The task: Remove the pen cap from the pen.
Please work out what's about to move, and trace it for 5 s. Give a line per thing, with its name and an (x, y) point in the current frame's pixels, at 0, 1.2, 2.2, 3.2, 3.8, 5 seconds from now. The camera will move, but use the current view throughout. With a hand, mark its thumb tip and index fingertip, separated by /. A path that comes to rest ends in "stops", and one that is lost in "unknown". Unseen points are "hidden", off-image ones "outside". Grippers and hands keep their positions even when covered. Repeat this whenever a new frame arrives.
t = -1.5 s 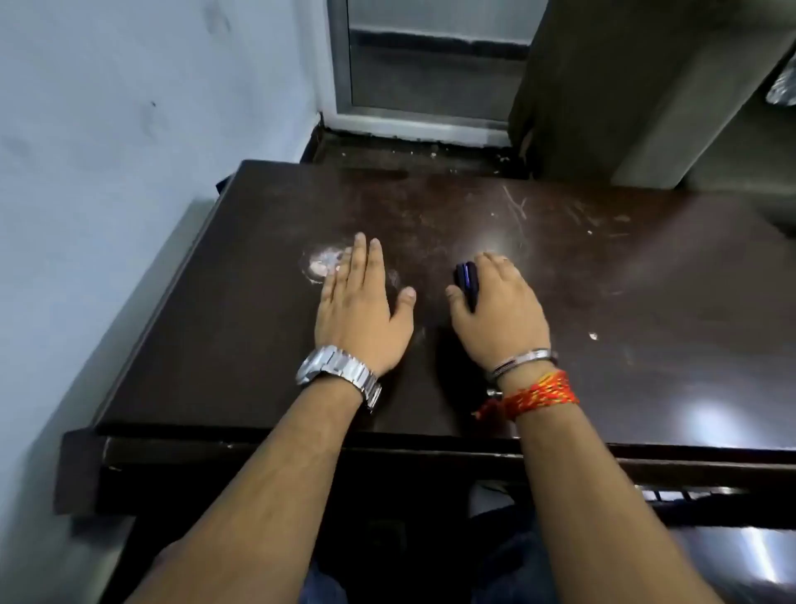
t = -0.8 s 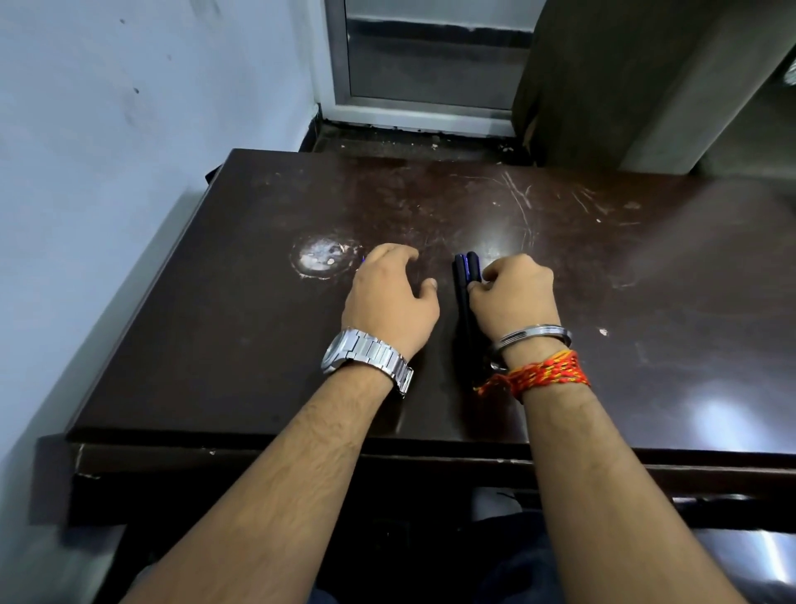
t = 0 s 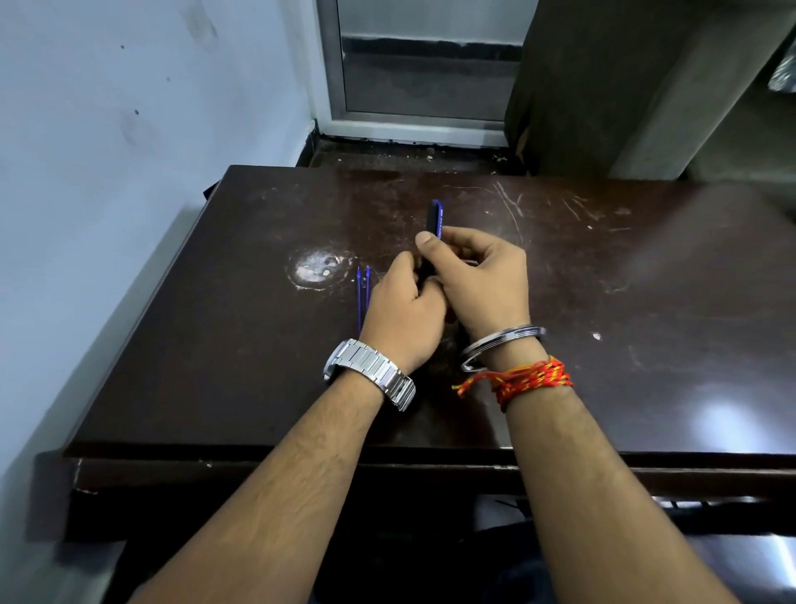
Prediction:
black pen barrel: hidden (431, 301) (434, 284) (433, 276) (433, 277) (437, 283)
black pen cap with blue clip: (434, 222) (483, 282) hidden hidden hidden (492, 289)
black pen grip with blue tip: hidden (432, 266) (448, 247) (439, 243) (440, 244) (533, 201)
left hand: (430, 276)/(439, 275) (441, 288)/(445, 296) (442, 285)/(450, 285) (436, 276)/(439, 261) (434, 276)/(441, 263) (439, 283)/(447, 278)
right hand: (419, 237)/(426, 239) (479, 277)/(493, 291) (427, 248)/(445, 267) (445, 247)/(449, 223) (444, 242)/(449, 225) (520, 208)/(536, 209)

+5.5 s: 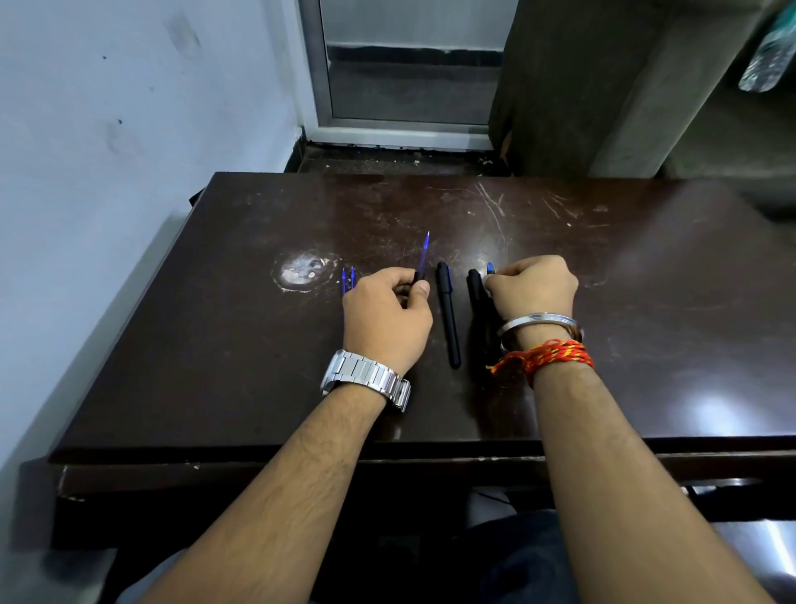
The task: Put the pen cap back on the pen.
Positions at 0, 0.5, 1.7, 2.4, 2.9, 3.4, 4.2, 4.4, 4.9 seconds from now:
black pen barrel: (417, 281) (417, 283) (409, 291) (412, 292) (394, 285) (384, 286) (367, 287) (363, 288) (361, 283)
black pen grip with blue tip: (490, 269) (486, 276) hidden hidden hidden hidden (496, 294) stops
blue ink refill: (424, 253) (426, 256) (466, 286) (463, 274) hidden hidden hidden hidden hidden
blue ink refill: (353, 276) (353, 276) (353, 276) (353, 276) (353, 276) (353, 276) (357, 286) (387, 260) (402, 266)
left hand: (420, 279)/(425, 278) (424, 281)/(428, 280) (418, 285)/(423, 291) (420, 285)/(424, 289) (401, 279)/(403, 280) (356, 299)/(347, 310) (353, 302)/(345, 311) (371, 289)/(364, 314) (369, 290)/(376, 304)
right hand: (496, 273)/(494, 277) (497, 277)/(495, 284) (456, 261)/(462, 275) (452, 275)/(465, 282) (423, 265)/(431, 273) (411, 271)/(418, 281) (389, 281)/(396, 291) (382, 269)/(386, 293) (401, 251)/(394, 275)

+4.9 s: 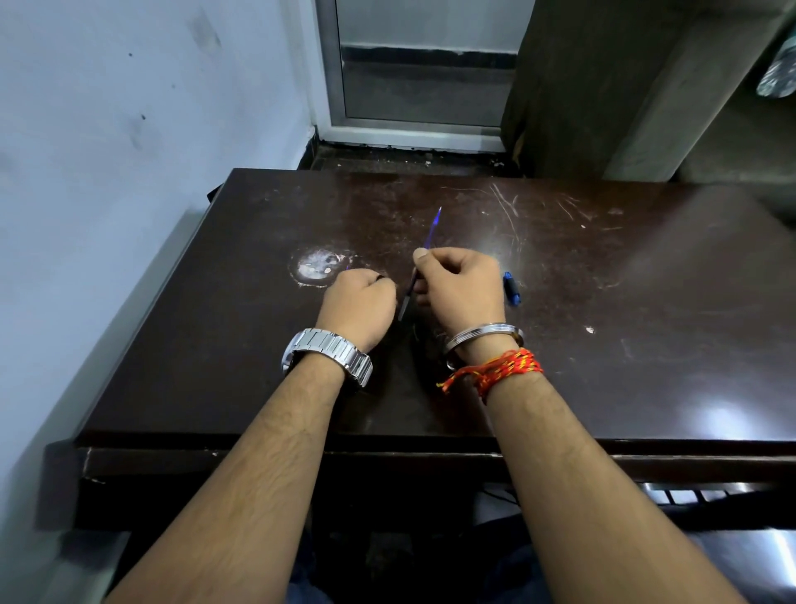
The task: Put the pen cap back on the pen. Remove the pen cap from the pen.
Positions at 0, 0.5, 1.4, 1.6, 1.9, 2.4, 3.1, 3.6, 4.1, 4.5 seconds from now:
black pen barrel: (378, 279) (401, 295) (383, 288) (389, 298) (397, 302) (408, 300) (418, 312) (419, 315) (415, 309) (411, 303)
black pen grip with blue tip: (512, 289) (512, 289) (509, 280) (508, 278) (507, 276) (516, 264) (456, 197) (456, 196) (443, 207) (418, 232)
blue ink refill: (420, 263) (436, 230) (385, 236) (394, 235) (399, 234) (412, 233) (434, 244) (435, 249) (430, 251) hidden
left hand: (386, 286)/(392, 300) (402, 312)/(424, 305) (390, 279)/(406, 258) (401, 281)/(412, 257) (415, 280)/(410, 260) (422, 278)/(418, 264) (424, 290)/(438, 277) (424, 294)/(438, 279) (420, 288)/(435, 275) (413, 278)/(429, 269)
right hand: (419, 248)/(411, 272) (437, 218)/(426, 227) (507, 248)/(491, 257) (522, 272)/(511, 269) (510, 284)/(510, 282) (518, 272)/(518, 283) (447, 215)/(450, 197) (447, 217)/(448, 197) (442, 223)/(437, 208) (424, 244)/(409, 236)

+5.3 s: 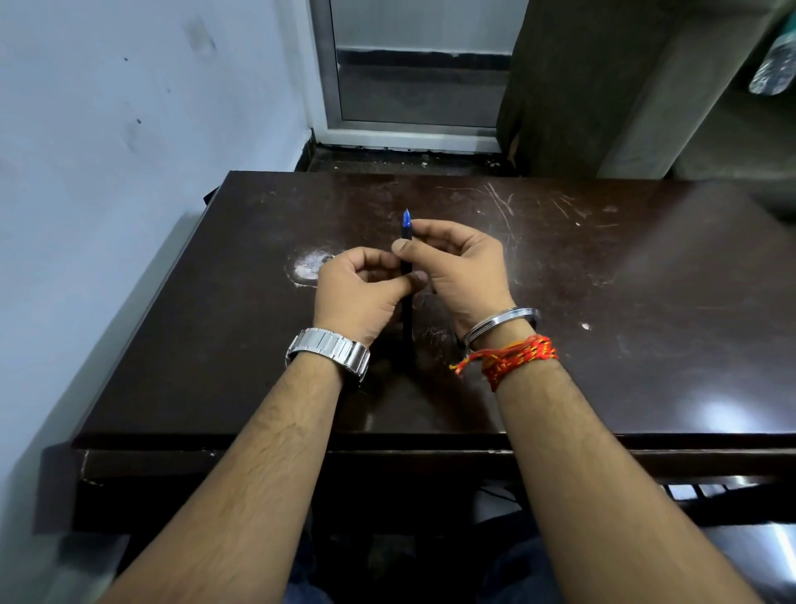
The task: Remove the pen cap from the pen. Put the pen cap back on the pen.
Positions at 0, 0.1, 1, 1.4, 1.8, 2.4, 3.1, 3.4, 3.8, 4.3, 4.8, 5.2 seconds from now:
black pen barrel: (407, 305) (405, 305) (404, 305) (404, 306) (406, 306) (404, 301) (411, 315) (418, 318) (415, 321) (411, 315) (415, 316) (407, 316)
black pen cap with blue clip: hidden hidden hidden hidden hidden hidden (493, 267) (449, 221) (451, 211) (415, 236) stops
black pen grip with blue tip: (407, 233) (405, 233) (405, 232) (404, 232) (400, 234) (406, 240) (413, 254) (426, 262) (425, 262) hidden hidden hidden
left hand: (426, 278)/(402, 268) (431, 276)/(399, 261) (426, 276)/(409, 271) (424, 271)/(401, 264) (417, 276)/(418, 274) (418, 275)/(413, 271) (426, 288)/(421, 290) (435, 294)/(436, 292) (435, 298)/(434, 293) (424, 277)/(431, 283) (422, 283)/(432, 294) (413, 279)/(423, 288)
right hand: (398, 248)/(407, 231) (397, 248)/(406, 232) (392, 245)/(403, 233) (390, 247)/(403, 236) (388, 250)/(399, 238) (438, 230)/(445, 234) (494, 271)/(496, 276) (441, 228)/(446, 218) (440, 219)/(448, 211) (406, 246)/(427, 207) (407, 251)/(413, 218) (398, 247)/(409, 216)

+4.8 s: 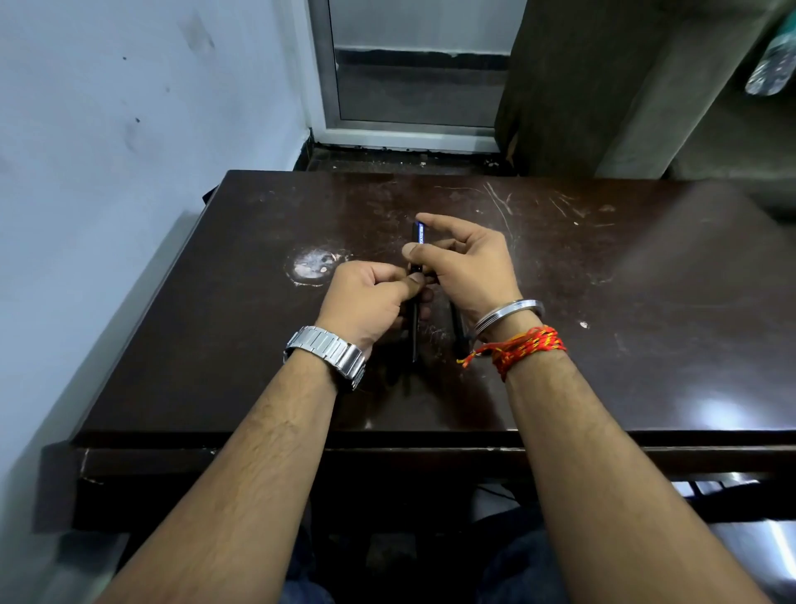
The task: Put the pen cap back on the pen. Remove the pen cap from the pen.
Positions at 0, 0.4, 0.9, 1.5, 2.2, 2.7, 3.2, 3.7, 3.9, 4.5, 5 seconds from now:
black pen barrel: (414, 314) (407, 314) hidden hidden hidden hidden (350, 301) hidden hidden hidden hidden
black pen cap with blue clip: (418, 239) (412, 237) (357, 274) (349, 274) stops
black pen barrel: (458, 326) hidden hidden hidden (461, 326) (410, 277) (407, 270) (399, 281) (401, 290) (419, 326) (422, 301)
black pen cap with blue clip: hidden hidden hidden hidden (453, 274) (411, 230) (420, 228) (473, 212) (483, 256) (488, 269) hidden
black pen grip with blue tip: hidden hidden hidden hidden hidden hidden hidden (404, 254) (409, 261) (420, 268) (428, 259)
left hand: (421, 281)/(431, 293) (412, 277)/(423, 286) (370, 290)/(358, 294) (365, 291)/(352, 292) (386, 280)/(375, 284) (412, 281)/(416, 266) (409, 249)/(418, 273) (408, 276)/(410, 292) (414, 279)/(419, 290) (439, 291)/(423, 290) (434, 292)/(424, 283)
right hand: (406, 249)/(412, 217) (398, 246)/(409, 215) (402, 254)/(418, 245) (406, 261)/(416, 263) (444, 288)/(467, 288) (398, 258)/(407, 272) (403, 233)/(402, 253) (458, 213)/(465, 224) (474, 256)/(482, 266) (479, 262)/(496, 276) (409, 249)/(423, 265)

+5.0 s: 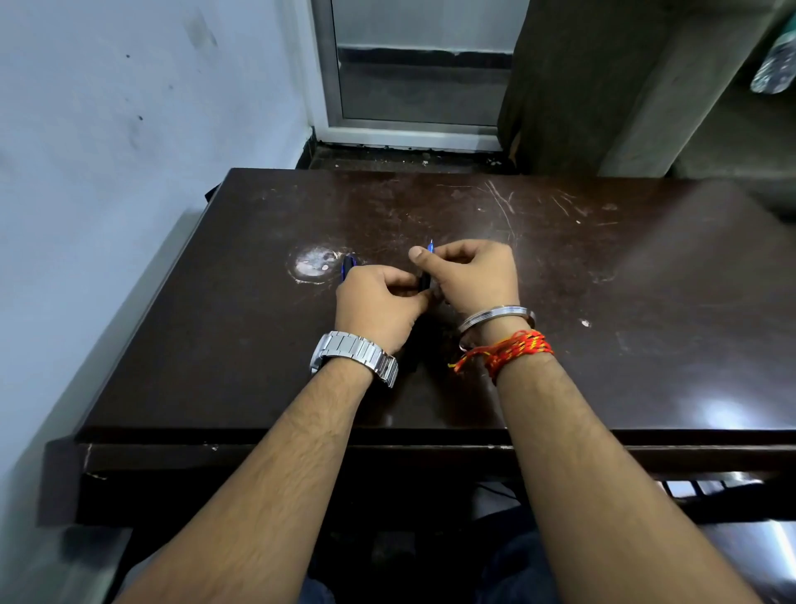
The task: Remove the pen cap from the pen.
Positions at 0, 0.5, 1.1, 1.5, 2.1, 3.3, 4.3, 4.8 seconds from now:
black pen barrel: (423, 299) (418, 284) (417, 280) (413, 279) (413, 278) (423, 280) (417, 301) (421, 290)
black pen grip with blue tip: (429, 257) (422, 244) (420, 243) (415, 247) (416, 243) (456, 205) (484, 284) hidden
left hand: (436, 290)/(425, 281) (427, 277)/(425, 277) (426, 274)/(423, 271) (423, 272)/(422, 273) (421, 272)/(422, 269) (431, 282)/(429, 276) stops
right hand: (411, 247)/(424, 263) (406, 236)/(419, 252) (417, 244)/(418, 233) (414, 236)/(423, 230) (416, 245)/(422, 231) (453, 213)/(466, 210) (497, 279)/(506, 277) (413, 267)/(423, 285)

